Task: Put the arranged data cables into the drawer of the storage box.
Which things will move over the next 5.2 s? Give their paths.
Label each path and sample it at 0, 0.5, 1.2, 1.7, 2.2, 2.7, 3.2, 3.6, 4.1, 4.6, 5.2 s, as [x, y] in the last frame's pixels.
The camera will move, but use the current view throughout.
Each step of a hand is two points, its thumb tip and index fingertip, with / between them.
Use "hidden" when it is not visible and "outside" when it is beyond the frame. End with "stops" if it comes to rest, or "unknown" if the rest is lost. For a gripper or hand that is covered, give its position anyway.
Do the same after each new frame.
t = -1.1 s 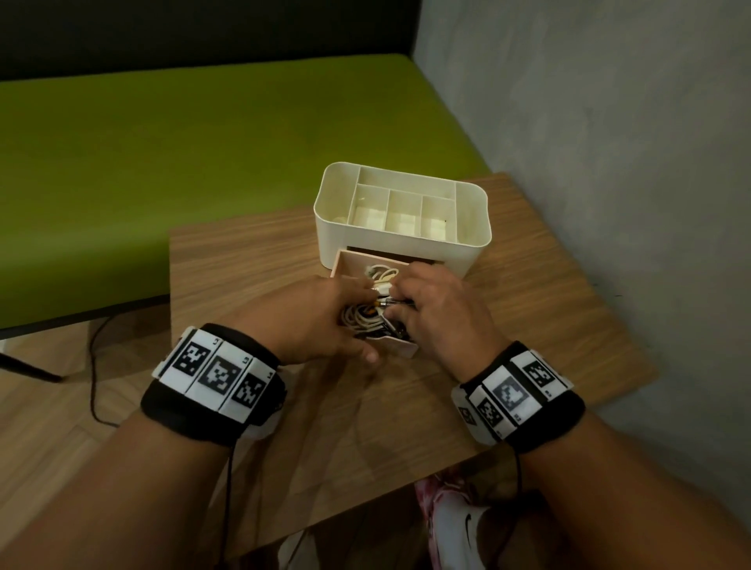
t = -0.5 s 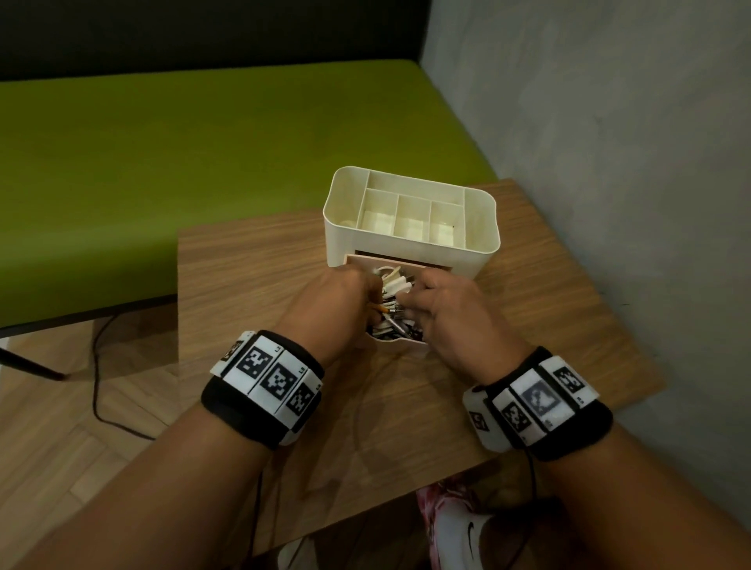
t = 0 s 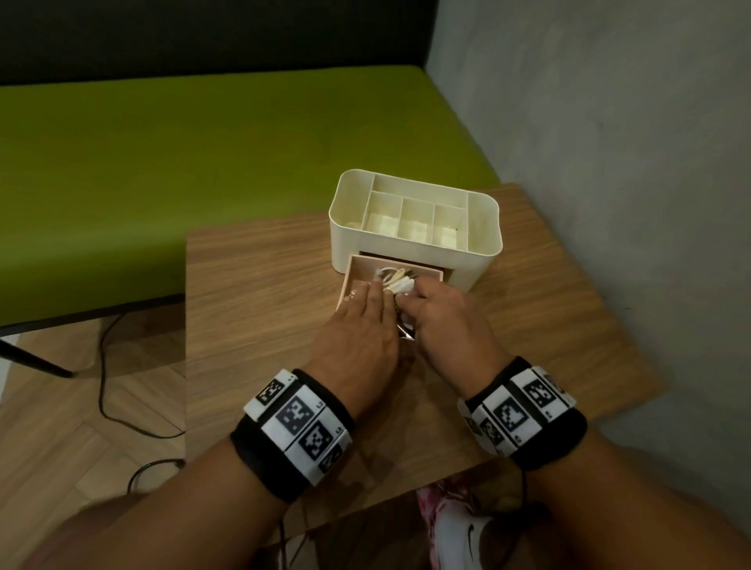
cream storage box: [415, 227] [415, 227] [415, 227] [415, 227] [415, 227] [415, 227] [412, 222] [404, 244] stops
bunch of coiled data cables: [397, 296] [401, 302] [394, 297] [388, 303] [388, 301] [395, 296] [404, 296] [412, 301] [413, 300] [409, 297] [401, 298]
left hand: [402, 328]/[388, 281] [393, 319]/[386, 278] [411, 326]/[404, 275] [378, 320]/[379, 318] [382, 326]/[376, 307] [394, 327]/[393, 284] [391, 317]/[399, 279] [391, 309]/[407, 269] [398, 314]/[391, 283] [391, 280]/[392, 247] [384, 280]/[379, 264]
right hand: [401, 312]/[397, 309] [421, 307]/[413, 305] [398, 324]/[391, 264] [389, 326]/[392, 271] [390, 323]/[393, 270] [397, 326]/[397, 268] [445, 259]/[430, 239] [444, 274]/[427, 266] [406, 324]/[412, 240] [406, 315]/[411, 250] [405, 280]/[409, 250]

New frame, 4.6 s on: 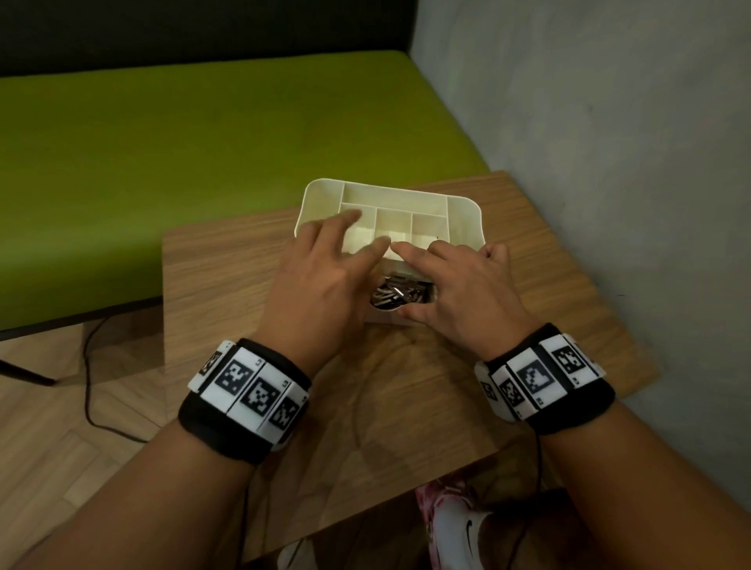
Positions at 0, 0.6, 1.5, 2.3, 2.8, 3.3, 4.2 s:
bunch of coiled data cables: [397, 291] [389, 293] [378, 289] [378, 287] [388, 286] [393, 282] hidden
left hand: [377, 274]/[377, 240] [371, 275]/[365, 258] [366, 294]/[357, 259] [346, 270]/[357, 254] [363, 281]/[358, 260] [371, 287]/[356, 258] [373, 286]/[350, 264]
right hand: [394, 310]/[398, 243] [392, 274]/[396, 242] [400, 280]/[407, 260] [398, 280]/[406, 268] [404, 300]/[411, 208] [408, 289]/[408, 221] [392, 296]/[407, 241]

